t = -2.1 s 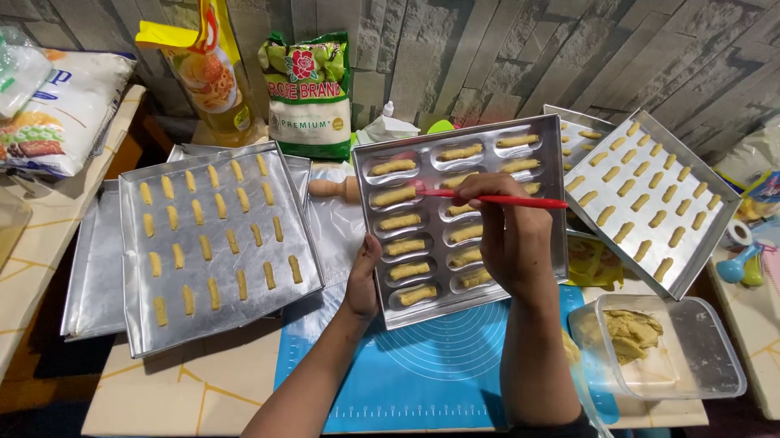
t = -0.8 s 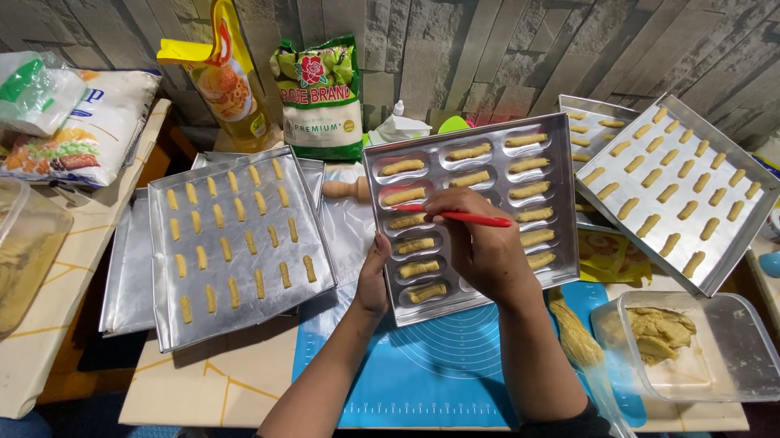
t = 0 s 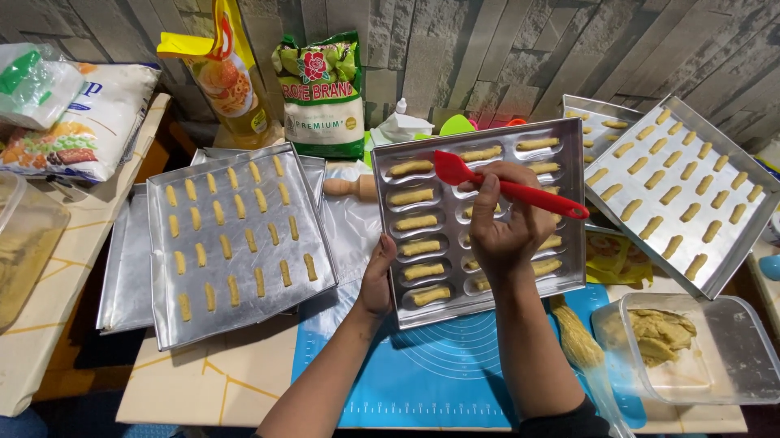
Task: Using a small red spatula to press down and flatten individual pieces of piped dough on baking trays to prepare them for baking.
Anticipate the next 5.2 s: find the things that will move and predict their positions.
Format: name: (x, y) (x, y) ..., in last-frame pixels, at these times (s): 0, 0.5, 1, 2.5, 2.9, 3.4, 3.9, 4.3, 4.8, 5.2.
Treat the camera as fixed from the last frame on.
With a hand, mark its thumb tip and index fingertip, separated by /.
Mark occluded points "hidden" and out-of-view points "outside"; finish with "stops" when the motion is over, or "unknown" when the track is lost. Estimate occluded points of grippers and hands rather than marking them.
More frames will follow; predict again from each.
small red spatula: (509, 189) (503, 189) (485, 199) (656, 197) (658, 168) (653, 166) (661, 172) (651, 169) (610, 179) (607, 172)
left hand: (384, 228)/(419, 217) (384, 228)/(421, 218) (383, 229)/(420, 218) (377, 225)/(425, 218) (369, 223)/(429, 219) (373, 225)/(427, 215) (374, 226)/(427, 213) stops
right hand: (493, 175)/(484, 172) (485, 176)/(478, 171) (473, 191)/(462, 193) (656, 187)/(637, 175) (658, 156)/(640, 148) (643, 152)/(635, 144) (653, 156)/(640, 146) (645, 153)/(634, 145) (601, 160)/(588, 160) (605, 156)/(589, 157)

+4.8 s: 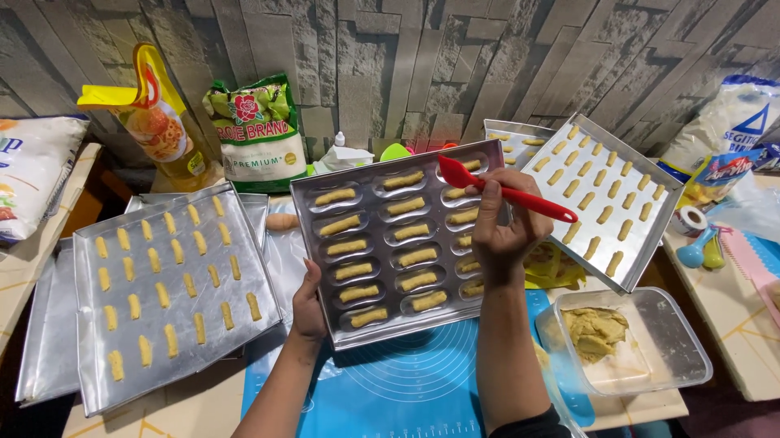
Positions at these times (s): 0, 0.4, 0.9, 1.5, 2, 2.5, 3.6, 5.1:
metal baking tray with oval molds: (407, 243) (409, 245) (409, 245) (408, 244) (410, 247) (408, 270) (396, 264) (397, 262)
small red spatula: (507, 192) (505, 187) (513, 189) (565, 188) (579, 184) (537, 221) (501, 275) (520, 271)
left hand: (308, 255)/(358, 239) (311, 255)/(359, 240) (311, 256)/(359, 241) (305, 253)/(353, 240) (308, 250)/(358, 244) (299, 257)/(358, 257) (295, 268)/(347, 256) (298, 266)/(346, 253)
right hand: (496, 177)/(487, 177) (500, 173)/(489, 174) (502, 174)/(489, 176) (560, 177)/(543, 170) (606, 177)/(584, 179) (562, 224)/(546, 220) (496, 262)/(486, 260) (514, 266)/(516, 265)

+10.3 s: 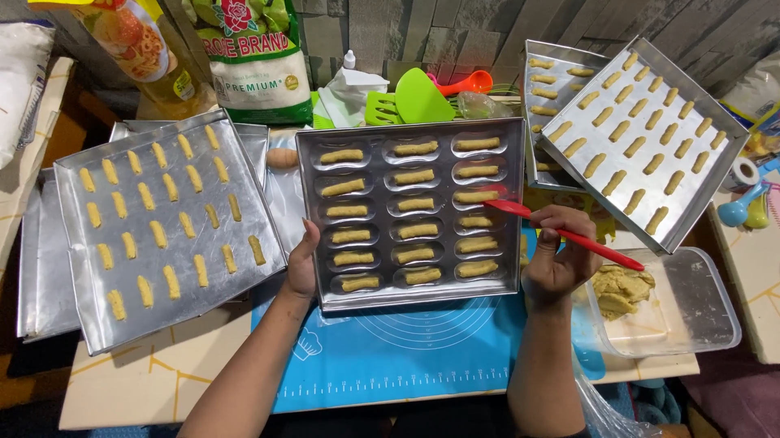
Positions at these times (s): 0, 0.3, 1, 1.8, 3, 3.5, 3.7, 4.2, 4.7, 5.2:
small red spatula: (562, 232) (561, 233) (532, 240) (583, 246) (556, 235) (543, 240) (529, 242) (539, 244) (530, 237) (546, 244)
right hand: (556, 230)/(545, 227) (553, 230)/(544, 229) (517, 227)/(517, 228) (589, 249)/(568, 237) (558, 238)/(536, 229) (548, 247)/(525, 235) (527, 249)/(509, 236) (538, 252)/(522, 235) (533, 246)/(512, 229) (550, 253)/(528, 233)

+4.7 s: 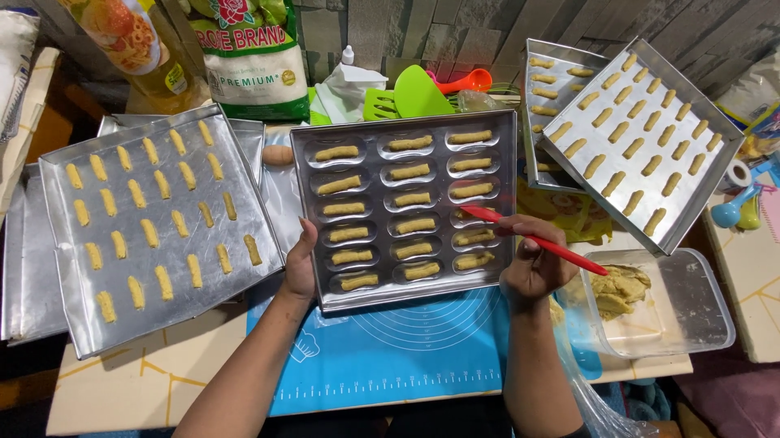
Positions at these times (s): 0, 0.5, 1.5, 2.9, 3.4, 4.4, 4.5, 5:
small red spatula: (533, 238) (548, 246) (545, 244) (557, 235) (559, 246) (557, 241) (551, 236) (537, 244)
right hand: (537, 248)/(514, 230) (553, 254)/(530, 234) (542, 248)/(524, 231) (558, 221)/(538, 221) (560, 236)/(541, 236) (556, 236)/(542, 231) (551, 230)/(539, 229) (532, 238)/(520, 236)

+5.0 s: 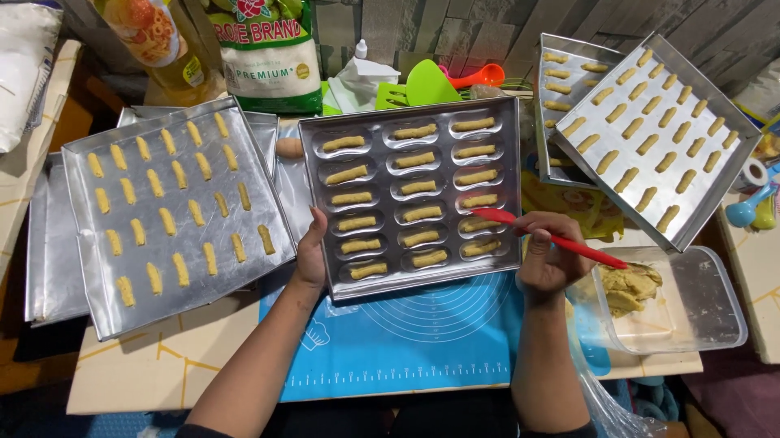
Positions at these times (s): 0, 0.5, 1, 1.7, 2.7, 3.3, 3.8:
metal baking tray with oval molds: (416, 197) (411, 193) (407, 189) (410, 192) (409, 193) (408, 191) (402, 187)
small red spatula: (548, 237) (583, 240) (565, 229) (565, 234) (561, 227) (528, 232) (553, 235)
right hand: (543, 231)/(531, 230) (581, 231)/(563, 230) (560, 216)/(543, 220) (566, 223)/(546, 229) (566, 216)/(544, 222) (526, 226)/(509, 231) (555, 223)/(536, 229)

